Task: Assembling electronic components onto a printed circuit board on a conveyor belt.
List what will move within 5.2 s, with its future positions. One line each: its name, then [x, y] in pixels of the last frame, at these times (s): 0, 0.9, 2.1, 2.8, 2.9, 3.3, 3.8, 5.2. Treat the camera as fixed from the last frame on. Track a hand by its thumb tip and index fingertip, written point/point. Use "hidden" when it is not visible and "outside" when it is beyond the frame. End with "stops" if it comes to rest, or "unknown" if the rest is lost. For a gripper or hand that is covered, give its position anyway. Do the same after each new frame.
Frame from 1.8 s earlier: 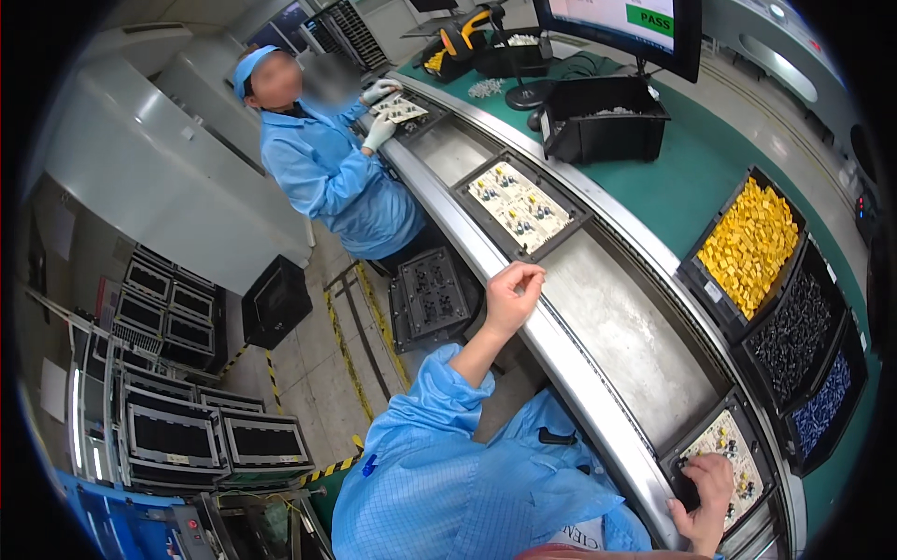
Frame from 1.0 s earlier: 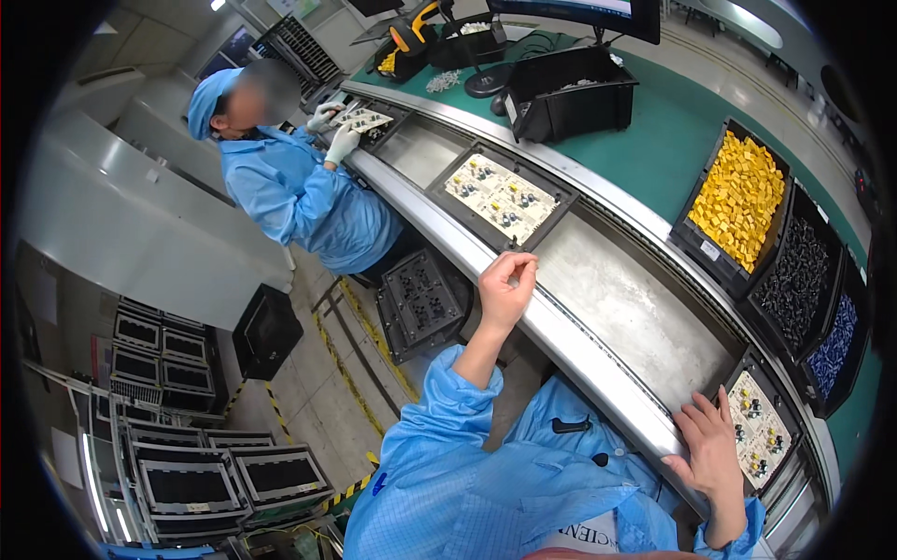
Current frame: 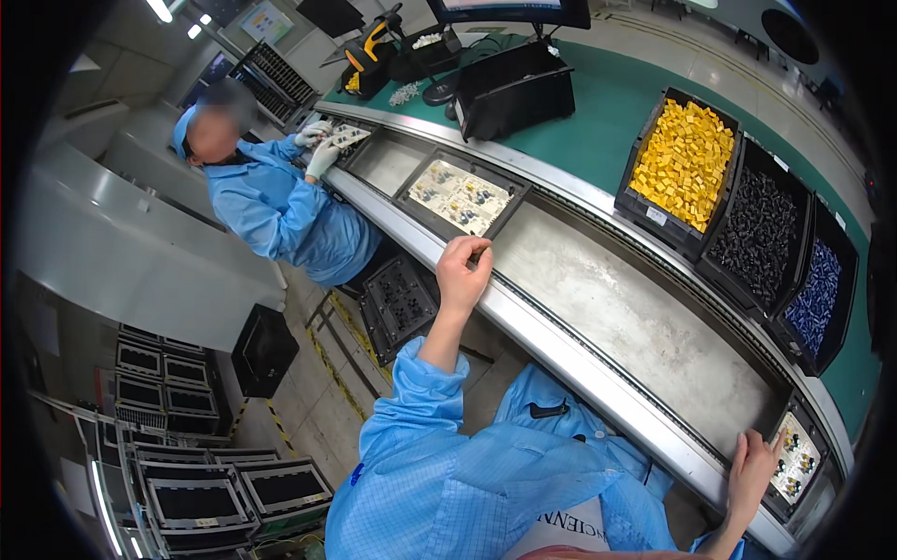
black carrier tray with cream circuit board: [795, 456] [804, 475] [804, 475] [804, 475] [804, 475] [804, 475] [804, 475] hidden
black carrier tray with cream circuit board: [460, 197] [460, 197] [460, 197] [475, 205] [471, 206] [449, 195] hidden [582, 269]
left hand: [488, 251]/[487, 245] [500, 260]/[499, 254] [484, 256]/[487, 246] [504, 267]/[505, 255] [500, 269]/[502, 257] [474, 257]/[478, 245] [489, 244]/[489, 237] [614, 382]/[628, 361]
right hand: [746, 435]/[746, 434] [712, 420]/[719, 412] [690, 434]/[703, 430] [699, 415]/[704, 401] [697, 410]/[702, 399] [683, 387]/[689, 382] [758, 437]/[764, 432] [682, 391]/[687, 376]

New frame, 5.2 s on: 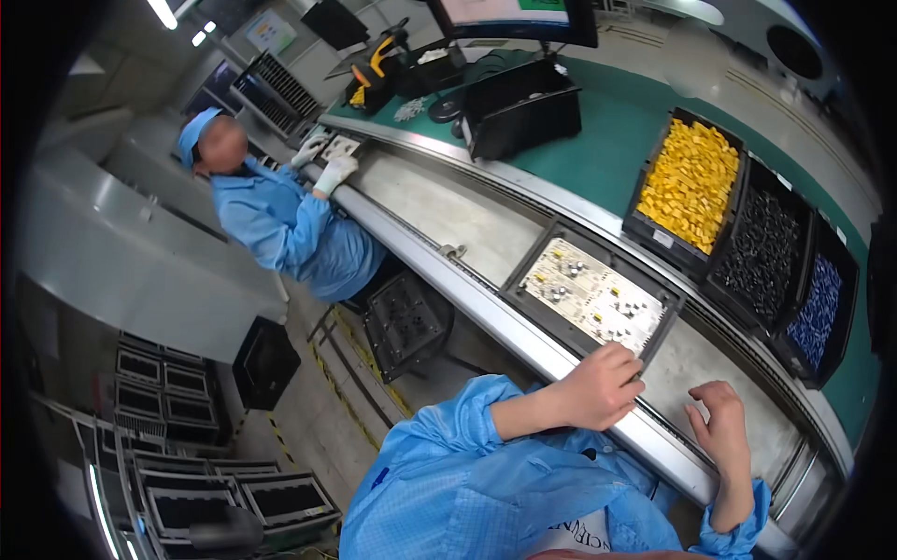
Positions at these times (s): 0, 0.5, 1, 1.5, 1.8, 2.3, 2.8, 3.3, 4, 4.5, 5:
black carrier tray with cream circuit board: [593, 295] [601, 300] [612, 304] [642, 323] stops
left hand: [626, 408]/[640, 388] [638, 415]/[649, 390] [641, 402]/[655, 382] [681, 448]/[729, 405] [680, 442]/[727, 405] [687, 415]/[727, 391] [673, 426]/[709, 412] [747, 437]/[776, 435] [779, 494]/[835, 401] [759, 497]/[811, 461] [721, 251]/[742, 240]

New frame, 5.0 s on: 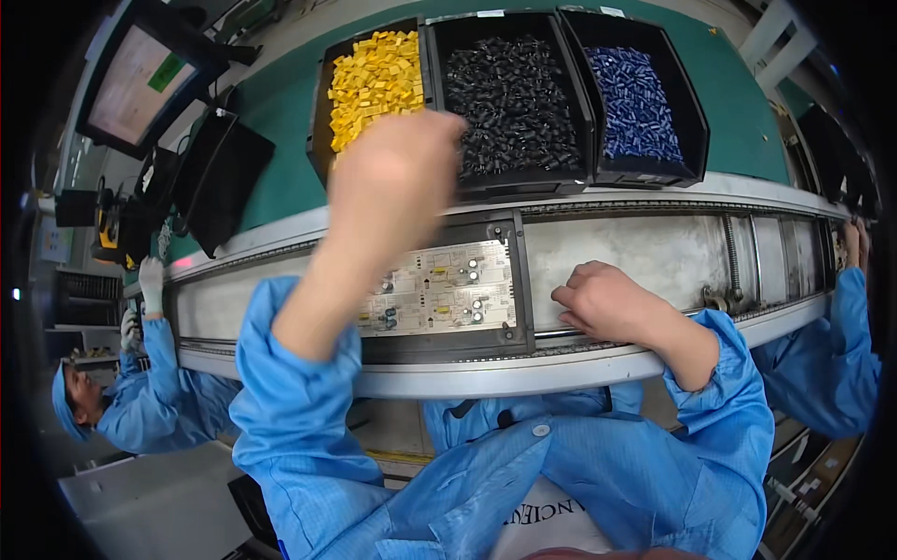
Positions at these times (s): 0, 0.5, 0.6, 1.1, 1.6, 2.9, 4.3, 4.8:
small yellow box capacitor: hidden hidden hidden hidden [370, 162] [453, 223] [289, 357] [307, 350]
left hand: [443, 155]/[457, 124] [380, 125]/[382, 117] [379, 126]/[378, 120] [375, 136]/[374, 125] [377, 170]/[374, 158] [460, 229]/[457, 215] [294, 357]/[287, 352] [310, 349]/[302, 343]
right hand: [567, 318]/[567, 302] [564, 318]/[568, 305] [563, 317]/[567, 303] [563, 308]/[567, 293] [549, 498]/[497, 512] [593, 281]/[580, 262] [583, 307]/[566, 278] [590, 298]/[577, 279]

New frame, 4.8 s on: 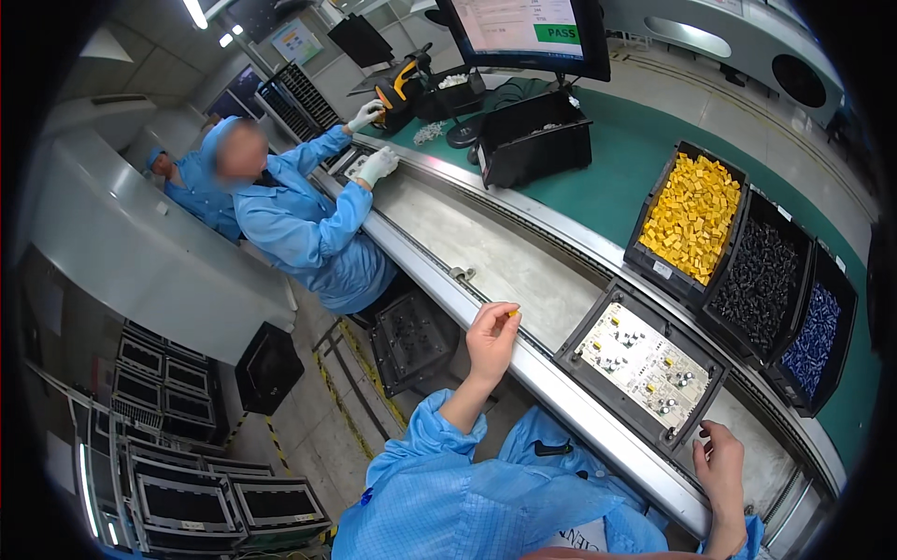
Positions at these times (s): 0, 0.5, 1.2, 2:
small yellow box capacitor: [513, 312] [513, 310] [567, 311] [649, 311]

